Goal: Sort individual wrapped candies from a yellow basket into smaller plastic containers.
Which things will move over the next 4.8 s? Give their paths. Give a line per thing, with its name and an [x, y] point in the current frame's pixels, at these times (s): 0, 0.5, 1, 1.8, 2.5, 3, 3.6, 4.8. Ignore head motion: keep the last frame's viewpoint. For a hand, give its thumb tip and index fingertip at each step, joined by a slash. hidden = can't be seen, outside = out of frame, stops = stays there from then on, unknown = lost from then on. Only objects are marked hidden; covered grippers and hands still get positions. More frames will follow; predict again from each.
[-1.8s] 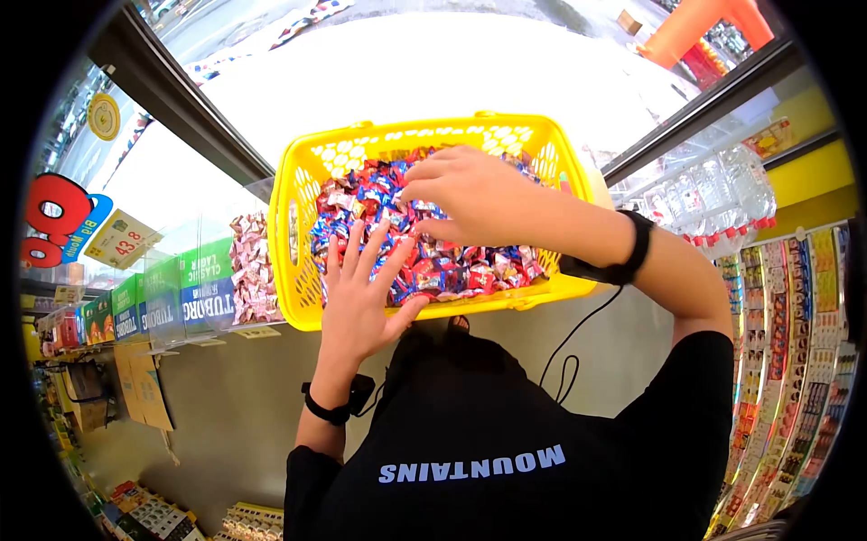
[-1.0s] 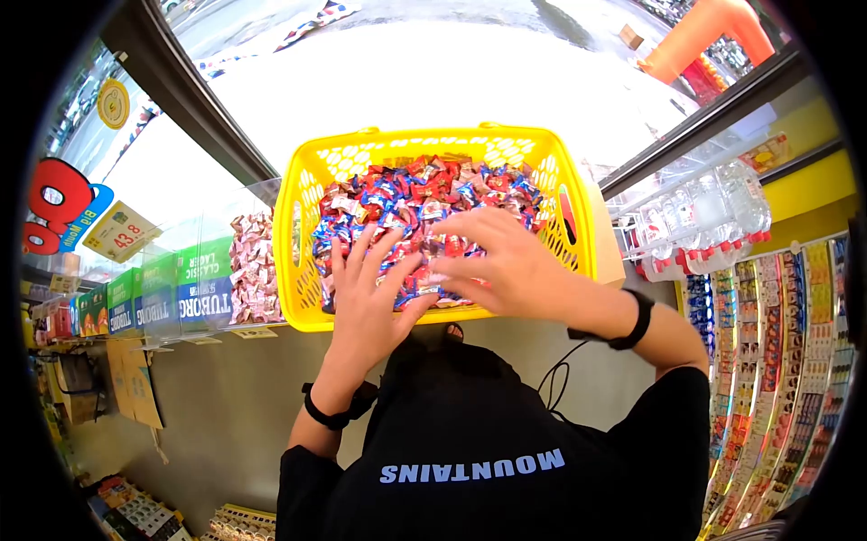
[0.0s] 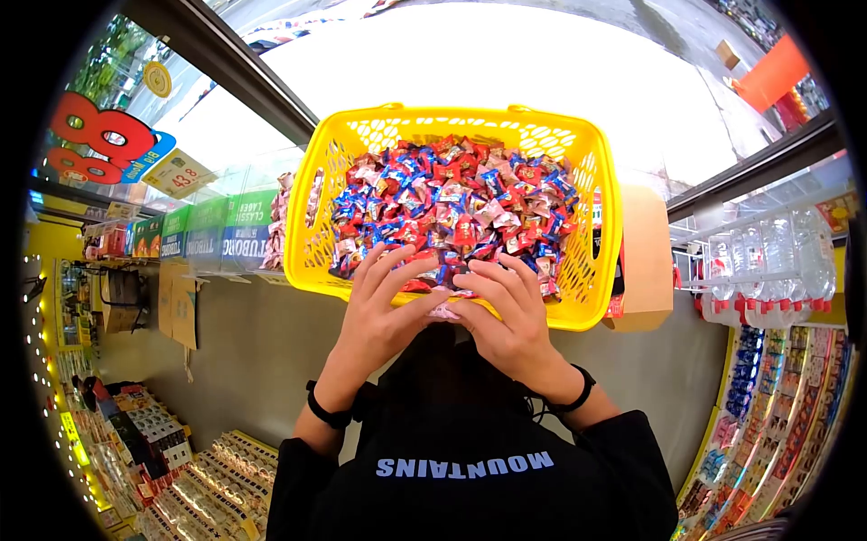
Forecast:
pink wrapped candy: [443, 312] [293, 269] hidden hidden hidden hidden hidden hidden
left hand: [435, 312]/[443, 293] [292, 271]/[286, 264] [297, 249]/[291, 248] [301, 247]/[291, 230] [275, 295]/[272, 280] [275, 290]/[272, 282] [290, 259]/[284, 255] unknown
right hand: [459, 312]/[458, 303] [366, 288]/[356, 277] [360, 269]/[349, 254] [376, 182]/[392, 175] [265, 283]/[265, 275] [277, 297]/[274, 288] [319, 286]/[316, 276] [448, 321]/[479, 255]

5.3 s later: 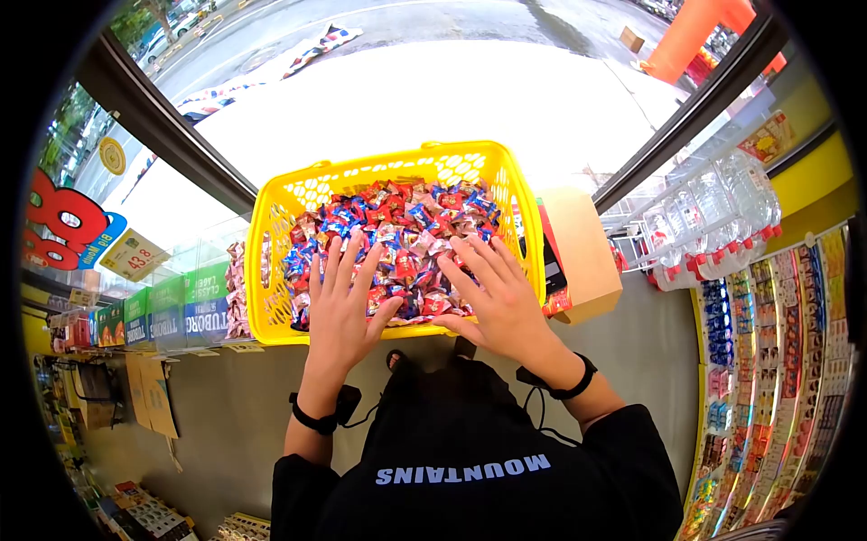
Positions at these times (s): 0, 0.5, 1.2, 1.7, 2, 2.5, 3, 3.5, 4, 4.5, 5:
pink wrapped candy: hidden hidden hidden [344, 329] [367, 328] [424, 331] [328, 350] [233, 348] hidden hidden hidden
left hand: [393, 298]/[374, 246] [338, 295]/[320, 252] [337, 301]/[324, 263] [346, 334]/[339, 318] [365, 336]/[357, 325] [411, 344]/[411, 319] [328, 360]/[316, 340] [237, 355]/[224, 340] [238, 320]/[218, 289] [275, 328]/[262, 290] [363, 265]/[365, 239]
right hand: [435, 320]/[441, 258] [376, 237]/[372, 187] [407, 224]/[403, 217] [354, 333]/[350, 319] [379, 336]/[375, 321] [441, 341]/[431, 328] [339, 358]/[332, 335] [241, 351]/[236, 335] [250, 341]/[236, 321] [319, 341]/[312, 317] [451, 308]/[455, 287]

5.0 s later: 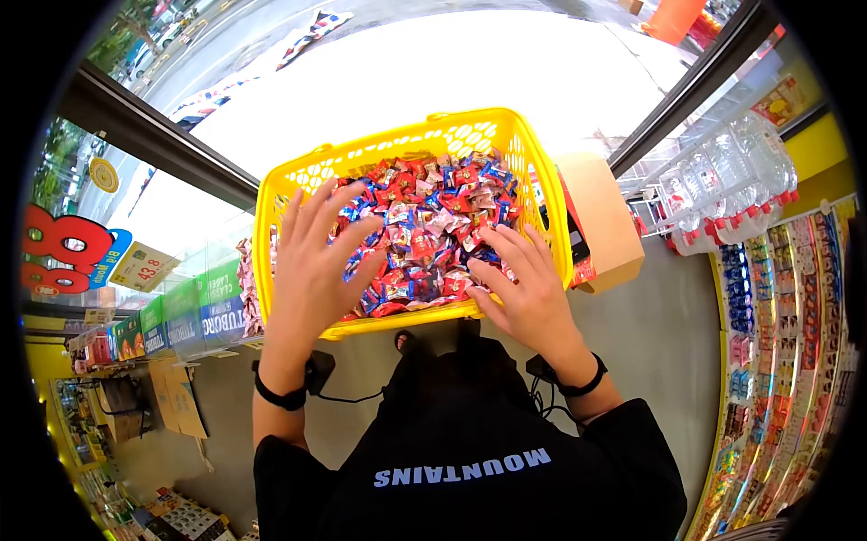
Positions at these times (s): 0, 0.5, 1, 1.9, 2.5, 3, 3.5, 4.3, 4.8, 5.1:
pink wrapped candy: hidden [446, 219] [460, 265] [350, 344] [240, 336] hidden hidden hidden hidden hidden
left hand: [375, 251]/[375, 224] [444, 234]/[425, 211] [461, 263]/[455, 252] [354, 352]/[344, 337] [241, 343]/[231, 334] [251, 280]/[237, 254] [276, 297]/[277, 270] [256, 314]/[248, 281] [300, 301]/[299, 279] [305, 322]/[313, 305]
right hand: [474, 289]/[477, 267] [484, 271]/[484, 248] [484, 272]/[480, 249] [369, 346]/[366, 334] [243, 338]/[236, 332] [261, 308]/[253, 302] [262, 308]/[256, 300] [265, 324]/[259, 308] [341, 294]/[336, 278] [341, 295]/[339, 279]

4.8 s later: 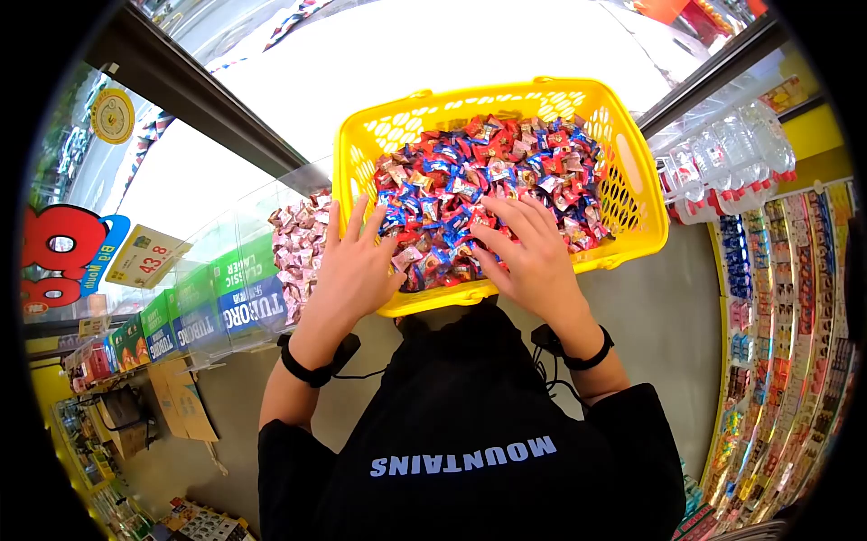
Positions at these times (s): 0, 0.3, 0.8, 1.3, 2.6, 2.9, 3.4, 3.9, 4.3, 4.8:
pink wrapped candy: [406, 257] [415, 257] [432, 257] [451, 258] [421, 251] [389, 277] [338, 306] hidden hidden hidden
left hand: [398, 268]/[394, 242] [402, 292]/[408, 272] [399, 297]/[410, 271] [409, 313]/[456, 271] [406, 258]/[407, 244] [375, 281]/[374, 272] [333, 317]/[321, 305] [333, 269]/[325, 249] [326, 249]/[321, 218] [391, 221]/[405, 183]
right hand: [481, 251]/[480, 232] [476, 252]/[476, 234] [476, 254]/[473, 232] [463, 257]/[457, 244] [432, 257]/[431, 242] [398, 273]/[394, 261] [355, 305]/[350, 292] [368, 286]/[358, 277] [408, 287]/[403, 272] [502, 264]/[504, 249]

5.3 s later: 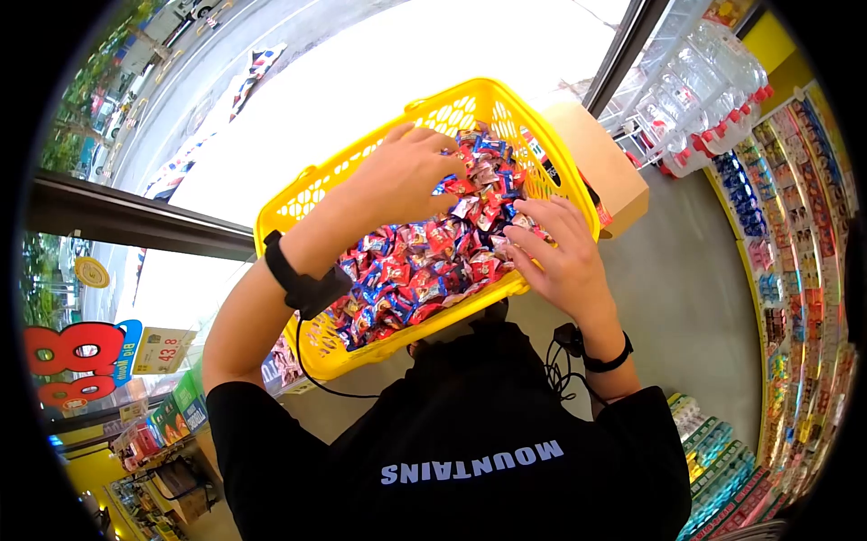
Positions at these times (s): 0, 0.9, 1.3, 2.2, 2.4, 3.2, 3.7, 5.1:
pink wrapped candy: hidden hidden [474, 228] [306, 358] [303, 359] hidden hidden hidden
left hand: [448, 203]/[457, 178] [454, 209]/[449, 199] [455, 235]/[446, 222] [311, 367]/[294, 354] [307, 369]/[292, 355] [303, 354]/[291, 345] [309, 357]/[289, 334] [275, 361]/[247, 339]
right hand: [514, 247]/[513, 231] [519, 238]/[521, 227] [491, 258]/[500, 233] [317, 356]/[312, 346] [315, 358]/[307, 346] [317, 313]/[295, 293] [315, 243]/[298, 240] [297, 343]/[288, 332]

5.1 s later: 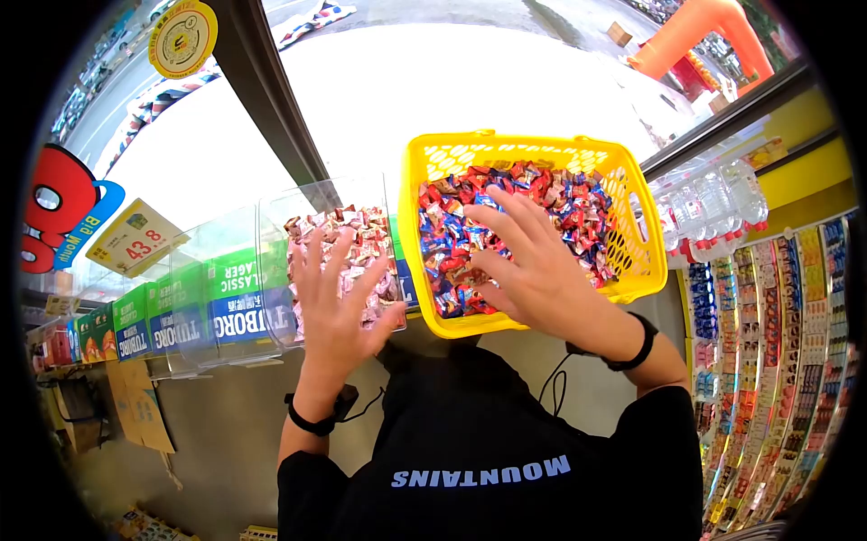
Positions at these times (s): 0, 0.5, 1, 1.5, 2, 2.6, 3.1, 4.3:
pink and brown wrapped candy: [475, 277] [502, 299] [501, 300] [461, 284] hidden hidden hidden hidden
left hand: [391, 301]/[383, 258] [500, 306]/[493, 292] [490, 310]/[500, 289] [450, 290]/[451, 276] [356, 301]/[348, 296] [360, 323]/[357, 285] [374, 308]/[362, 270] [462, 310]/[466, 291]
right hand: [484, 283]/[490, 267] [512, 300]/[511, 287] [509, 305]/[511, 292] [508, 295]/[507, 279] [507, 291]/[505, 271] [442, 227]/[423, 212] [451, 218]/[445, 206] [484, 315]/[489, 289]

